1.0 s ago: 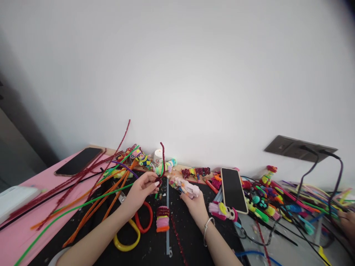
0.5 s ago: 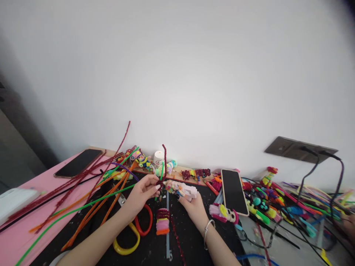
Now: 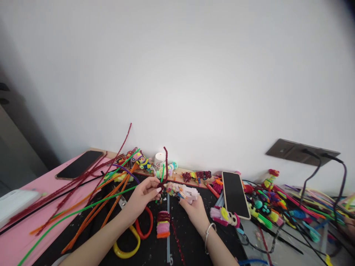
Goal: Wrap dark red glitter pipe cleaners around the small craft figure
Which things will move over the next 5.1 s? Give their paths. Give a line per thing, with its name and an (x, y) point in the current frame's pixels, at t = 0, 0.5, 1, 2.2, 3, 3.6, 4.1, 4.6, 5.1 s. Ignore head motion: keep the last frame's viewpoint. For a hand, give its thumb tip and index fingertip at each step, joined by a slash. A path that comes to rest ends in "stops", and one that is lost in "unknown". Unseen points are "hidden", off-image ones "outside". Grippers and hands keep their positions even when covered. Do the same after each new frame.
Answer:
dark red glitter pipe cleaner: (166, 171) (166, 171) (164, 170) (180, 198) (178, 203) (174, 206) stops
left hand: (162, 189)/(159, 184) (162, 189)/(159, 184) (161, 186)/(157, 182) (166, 202)/(172, 205) (164, 195)/(164, 187) (165, 193)/(163, 183) (166, 195)/(162, 184) (167, 198)/(163, 185) (167, 199)/(164, 187)
right hand: (177, 198)/(177, 193) (178, 197)/(178, 195) (178, 198)/(177, 196) (182, 199)/(183, 196) (179, 202)/(180, 211) (175, 206)/(174, 214) (173, 206)/(170, 214) (173, 206)/(168, 211) (174, 206)/(170, 211)

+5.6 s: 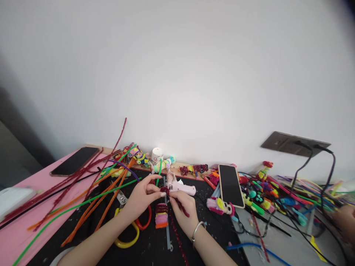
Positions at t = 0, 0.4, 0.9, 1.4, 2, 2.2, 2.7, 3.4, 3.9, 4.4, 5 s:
dark red glitter pipe cleaner: (174, 197) (175, 198) (175, 197) (175, 197) (176, 197) (177, 198) (177, 197) (178, 197) (186, 191) (185, 192) (178, 203)
pink, orange and red craft figure: (161, 216) (161, 216) (161, 216) (161, 216) (161, 216) (161, 216) (161, 216) (161, 216) (162, 217) (161, 202) (162, 197)
left hand: (165, 193)/(162, 179) (165, 193)/(162, 179) (164, 194)/(162, 179) (164, 194)/(162, 179) (164, 195)/(162, 179) (165, 195)/(163, 178) (165, 195)/(164, 178) (165, 195)/(164, 178) (167, 209)/(164, 201) (164, 204)/(170, 187) (163, 200)/(166, 182)
right hand: (172, 196)/(165, 199) (172, 196)/(166, 198) (171, 196)/(165, 197) (171, 197)/(167, 196) (170, 196)/(166, 195) (169, 196)/(166, 196) (168, 194)/(167, 198) (169, 193)/(167, 195) (177, 186)/(175, 188) (178, 187)/(174, 187) (175, 196)/(170, 190)

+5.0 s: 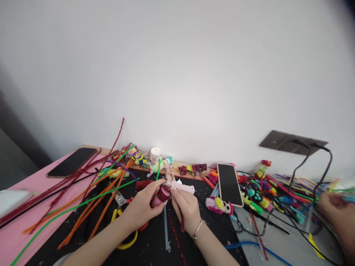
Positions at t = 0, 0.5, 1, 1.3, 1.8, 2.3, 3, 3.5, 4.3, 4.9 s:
dark red glitter pipe cleaner: (176, 203) (177, 201) (180, 192) (178, 195) (178, 193) stops
left hand: (162, 200)/(165, 182) (162, 200)/(164, 181) (161, 196)/(164, 180) (163, 194)/(166, 184) (162, 191)/(163, 181) (165, 198)/(166, 187) (164, 196)/(167, 188) (164, 195)/(167, 188) (155, 179)/(154, 173) (152, 177)/(153, 172)
right hand: (174, 196)/(168, 190) (174, 195)/(168, 192) (172, 189)/(171, 194) (169, 193)/(169, 198) (174, 188)/(171, 196) (174, 189)/(173, 199) (172, 190)/(177, 201) (172, 190)/(173, 197) stops

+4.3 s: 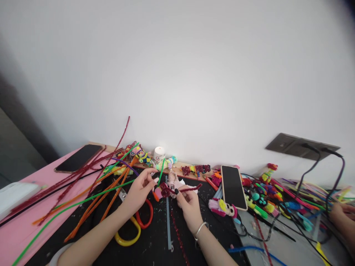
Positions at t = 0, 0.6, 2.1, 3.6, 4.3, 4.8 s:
pale pink hot glue gun: (177, 184) (177, 184) (177, 184) (177, 184) (177, 186) (188, 183)
dark red glitter pipe cleaner: (181, 191) (180, 190) (179, 192) (181, 190) (166, 170) (165, 166)
left hand: (158, 178)/(157, 172) (155, 176)/(157, 171) (167, 195)/(167, 187) (168, 203)/(167, 198) (162, 183)/(159, 179) (161, 180)/(158, 177)
right hand: (176, 189)/(175, 197) (176, 189)/(175, 196) (173, 191)/(174, 198) (175, 190)/(175, 199) (184, 195)/(182, 177) (185, 186)/(183, 180)

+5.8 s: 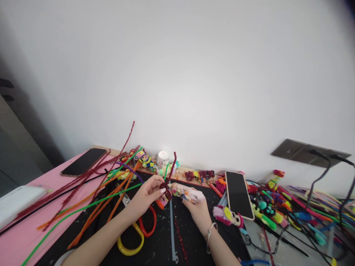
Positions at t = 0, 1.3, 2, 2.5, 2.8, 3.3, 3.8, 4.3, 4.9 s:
pale pink hot glue gun: (187, 193) (186, 192) (187, 193) (187, 193) (187, 193) (187, 193) (190, 192) (190, 191) (193, 184)
left hand: (167, 189)/(164, 185) (165, 186)/(162, 182) (163, 183)/(160, 179) (165, 187)/(162, 184) stops
right hand: (181, 197)/(184, 192) (181, 197)/(184, 192) (180, 197)/(181, 192) (180, 197)/(182, 195) (180, 197)/(182, 192) (180, 195)/(184, 192) (181, 193)/(182, 187) (182, 192)/(183, 187) (192, 192)/(191, 181)

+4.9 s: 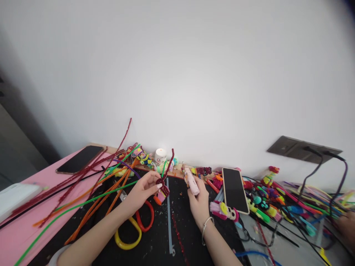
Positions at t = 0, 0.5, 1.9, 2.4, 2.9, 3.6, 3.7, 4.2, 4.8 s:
pale pink hot glue gun: (190, 180) (182, 187) stops
dark red glitter pipe cleaner: (168, 169) (183, 193) (170, 194) (168, 199) (167, 199) (167, 198) stops
left hand: (162, 183)/(160, 180) (167, 199)/(171, 203) (162, 185)/(160, 182) (163, 186)/(161, 185) (165, 190)/(163, 186) (165, 190)/(163, 186) (165, 189)/(164, 185) (165, 189)/(164, 184) (165, 187)/(163, 181)
right hand: (189, 188)/(188, 178) (185, 193)/(187, 182) (174, 197)/(172, 202) (172, 202)/(167, 208) (169, 205)/(163, 208) (171, 205)/(164, 207) (171, 204)/(164, 206) stops

